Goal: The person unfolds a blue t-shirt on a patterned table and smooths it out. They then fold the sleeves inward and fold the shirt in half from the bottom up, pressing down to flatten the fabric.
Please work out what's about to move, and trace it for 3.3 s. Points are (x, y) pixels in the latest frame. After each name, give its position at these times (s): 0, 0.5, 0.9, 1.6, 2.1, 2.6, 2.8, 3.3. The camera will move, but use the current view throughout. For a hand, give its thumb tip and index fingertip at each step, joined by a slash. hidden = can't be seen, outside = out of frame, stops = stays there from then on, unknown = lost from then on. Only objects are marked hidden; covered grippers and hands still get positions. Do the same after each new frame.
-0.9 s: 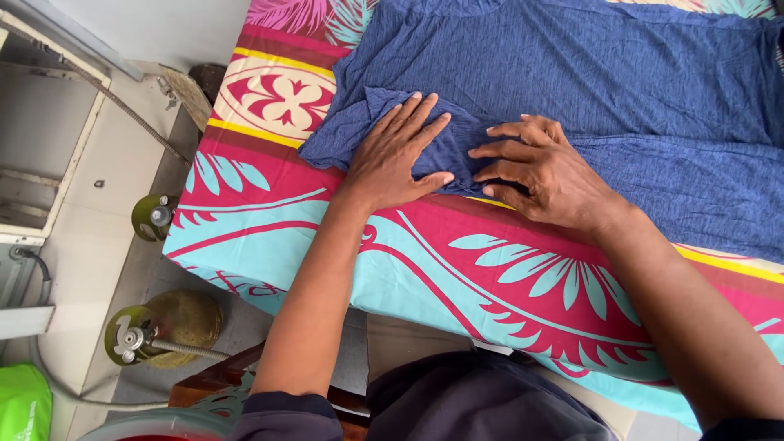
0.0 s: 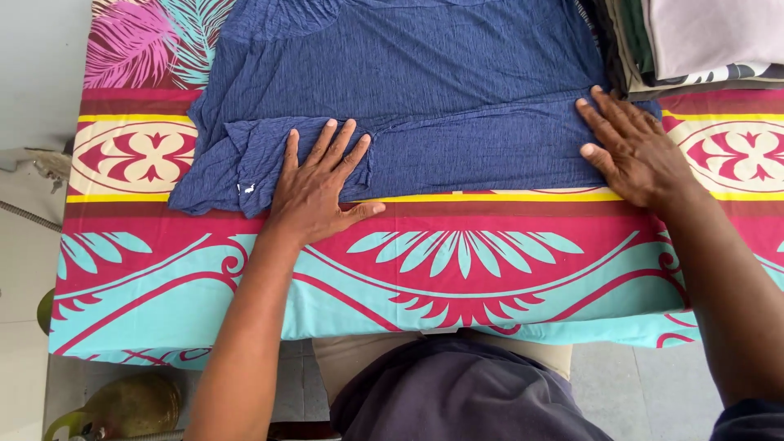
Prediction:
blue t-shirt: (416, 80) (413, 88) (419, 85) (418, 168) (423, 190) (433, 184) (430, 182) (425, 180)
left hand: (381, 207)/(367, 137) (284, 207)/(292, 176) (252, 196)/(273, 168) (209, 276)/(240, 260) (293, 257)/(293, 219) (284, 223)/(275, 212) (290, 225)/(281, 209) (409, 287)/(411, 214)
right hand: (583, 152)/(578, 102) (599, 170)/(603, 169) (593, 183)/(589, 166) (621, 252)/(608, 252) (591, 216)/(593, 196) (608, 189)/(619, 186) (598, 191)/(616, 174) (565, 265)/(576, 205)

